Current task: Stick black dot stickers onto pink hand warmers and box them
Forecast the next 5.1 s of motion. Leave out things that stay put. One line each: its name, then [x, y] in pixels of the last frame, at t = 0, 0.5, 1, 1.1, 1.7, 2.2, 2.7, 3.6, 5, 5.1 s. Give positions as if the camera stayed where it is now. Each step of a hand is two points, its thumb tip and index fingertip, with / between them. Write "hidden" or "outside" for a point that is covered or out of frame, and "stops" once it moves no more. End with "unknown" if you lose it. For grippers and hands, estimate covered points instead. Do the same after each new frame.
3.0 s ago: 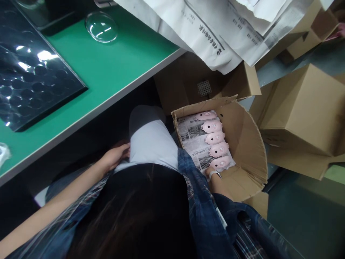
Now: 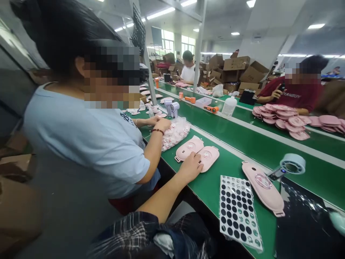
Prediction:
pink hand warmer: [206, 158] [208, 158] [209, 164] [208, 162] [214, 169] [217, 173] [218, 173] [217, 171] [224, 178] [224, 179]
black dot sticker: hidden hidden hidden hidden hidden hidden hidden [249, 195] [229, 203] [229, 204]
left hand: [202, 165]/[201, 156] [209, 171]/[204, 156] [208, 170]/[204, 161] [209, 168]/[203, 160] [206, 168]/[204, 166] [206, 169]/[208, 169] [211, 176]/[208, 170] [214, 184]/[208, 172] [223, 203]/[215, 183] [223, 204]/[215, 183]

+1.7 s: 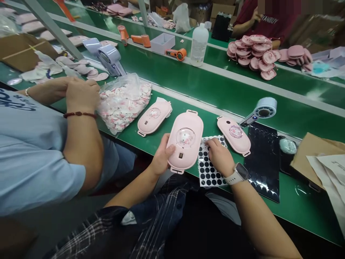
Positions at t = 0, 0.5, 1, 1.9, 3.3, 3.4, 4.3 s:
pink hand warmer: [185, 140] [189, 143] [191, 144] [189, 143] [198, 147] [198, 148] [210, 158]
black dot sticker: hidden hidden hidden [223, 152] [205, 171] [205, 171] [210, 185]
left hand: [175, 144]/[175, 138] [176, 145]/[180, 141] [183, 152]/[180, 142] [186, 161]/[179, 145] [199, 174]/[189, 154] [199, 175]/[189, 154] [204, 184]/[199, 160]
right hand: [212, 149]/[205, 144] [212, 149]/[206, 146] [212, 152]/[209, 149] [213, 151]/[216, 149] [209, 169]/[211, 169] [209, 168]/[213, 167] [209, 183]/[215, 161]

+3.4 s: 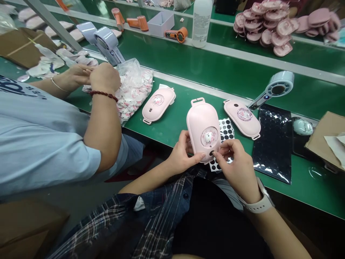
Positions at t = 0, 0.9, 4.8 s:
pink hand warmer: [204, 131] [217, 140] hidden
black dot sticker: [212, 153] [217, 166] hidden
left hand: [206, 156]/[195, 138] [212, 164]/[205, 142] unknown
right hand: [216, 150]/[220, 149] [217, 164]/[223, 143] unknown

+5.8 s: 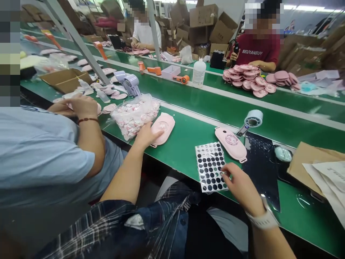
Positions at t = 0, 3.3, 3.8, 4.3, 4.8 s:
pink hand warmer: [162, 129] [187, 161] [197, 161] [195, 159] [196, 158]
left hand: [162, 132]/[156, 126] [181, 169]/[182, 150] [192, 171]/[190, 154] [193, 171]/[188, 155] [195, 174]/[188, 155]

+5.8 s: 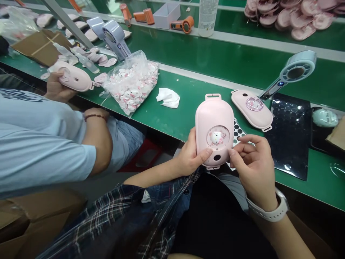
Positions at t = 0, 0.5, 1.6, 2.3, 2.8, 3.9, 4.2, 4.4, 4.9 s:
pink hand warmer: [215, 132] [227, 133] [221, 156] [221, 157] [225, 156] hidden hidden [249, 219] [249, 217]
black dot sticker: [217, 158] hidden [212, 174] [212, 175] [213, 177] hidden hidden [242, 211] [242, 210]
left hand: [212, 151]/[203, 126] [217, 162]/[213, 129] [223, 161]/[222, 145] [223, 161]/[222, 145] [221, 163]/[222, 140] [233, 178]/[225, 171] stops
right hand: [229, 148]/[240, 141] [221, 151]/[232, 130] [208, 196]/[216, 204] [210, 193]/[216, 202] [273, 165]/[270, 166] unknown

